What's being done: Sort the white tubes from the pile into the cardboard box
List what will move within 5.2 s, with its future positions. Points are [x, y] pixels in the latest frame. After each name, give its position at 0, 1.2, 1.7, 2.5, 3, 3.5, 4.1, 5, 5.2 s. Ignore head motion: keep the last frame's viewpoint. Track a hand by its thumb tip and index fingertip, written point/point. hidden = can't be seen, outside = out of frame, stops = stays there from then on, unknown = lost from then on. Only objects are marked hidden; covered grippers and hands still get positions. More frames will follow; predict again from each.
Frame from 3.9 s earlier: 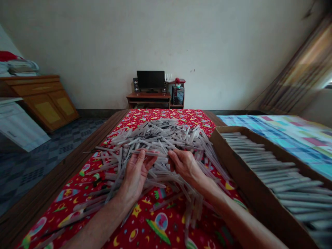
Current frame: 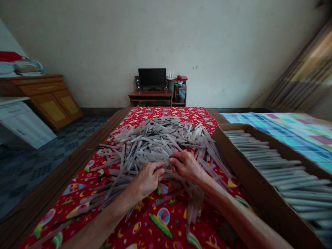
translucent white tube with dark core: [162, 167] [167, 168] [171, 168] [173, 175] [279, 154] hidden hidden hidden hidden
translucent white tube: hidden hidden hidden hidden hidden hidden hidden [148, 153] [146, 161]
left hand: [164, 170]/[170, 169] [160, 167]/[159, 169] [162, 167]/[162, 171] [168, 171]/[169, 174] [159, 158]/[166, 148] [157, 156]/[164, 153] [164, 166]/[171, 157] [148, 145]/[146, 144] [152, 148]/[150, 143]
right hand: [171, 160]/[174, 170] [185, 173]/[182, 177] [184, 171]/[184, 178] [182, 175]/[181, 178] [295, 160]/[288, 153] unknown

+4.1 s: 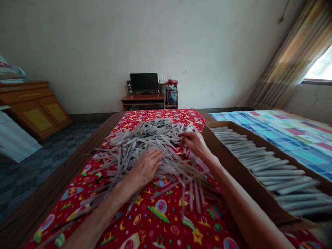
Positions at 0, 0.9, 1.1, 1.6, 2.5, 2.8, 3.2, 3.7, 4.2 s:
translucent white tube: hidden [144, 151] [142, 158] [144, 162] [146, 155] [142, 142] [144, 146] [142, 152] [143, 152]
left hand: [159, 162]/[165, 154] [144, 144]/[142, 143] [147, 146]/[145, 142] [150, 150]/[150, 145] [150, 151]/[149, 145] [146, 149]/[147, 154] [147, 151]/[147, 145] [147, 150]/[150, 151] [149, 150]/[151, 153]
right hand: [183, 138]/[177, 137] [187, 142]/[181, 143] [186, 144]/[182, 144] [188, 148]/[186, 148] [188, 147]/[189, 150] [188, 146]/[189, 150] [172, 127]/[169, 127] [184, 116]/[183, 113] [182, 118]/[180, 115]

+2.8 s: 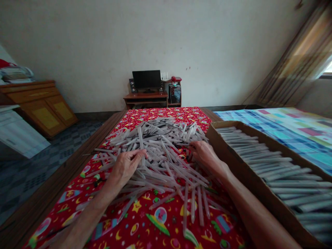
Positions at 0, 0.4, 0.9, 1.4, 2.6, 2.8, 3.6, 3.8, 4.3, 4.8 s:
translucent white tube: [141, 144] [144, 148] [142, 155] [143, 155] [144, 157] [146, 158] [141, 155] [141, 157] [143, 157] [144, 159]
left hand: [146, 152]/[147, 157] [146, 154]/[147, 147] [147, 153]/[150, 154] [148, 153]/[151, 156] [150, 154]/[153, 155] [150, 155]/[154, 156] [148, 153]/[151, 156] [148, 153]/[150, 156] [148, 154]/[151, 156] [151, 156]/[153, 157]
right hand: [192, 148]/[193, 152] [174, 127]/[172, 127] [188, 116]/[187, 113] [185, 118]/[183, 115] [183, 146]/[181, 146] [183, 147]/[181, 147] [170, 147]/[165, 150] [166, 160]/[164, 163] [190, 152]/[188, 154] [179, 147]/[176, 148]

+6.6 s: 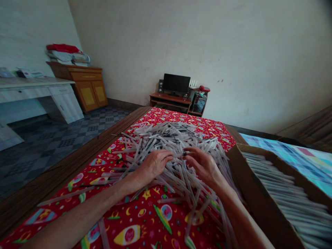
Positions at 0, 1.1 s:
translucent white tube: [168, 160] [175, 159]
right hand: [188, 155]/[184, 154] [187, 156]/[187, 165]

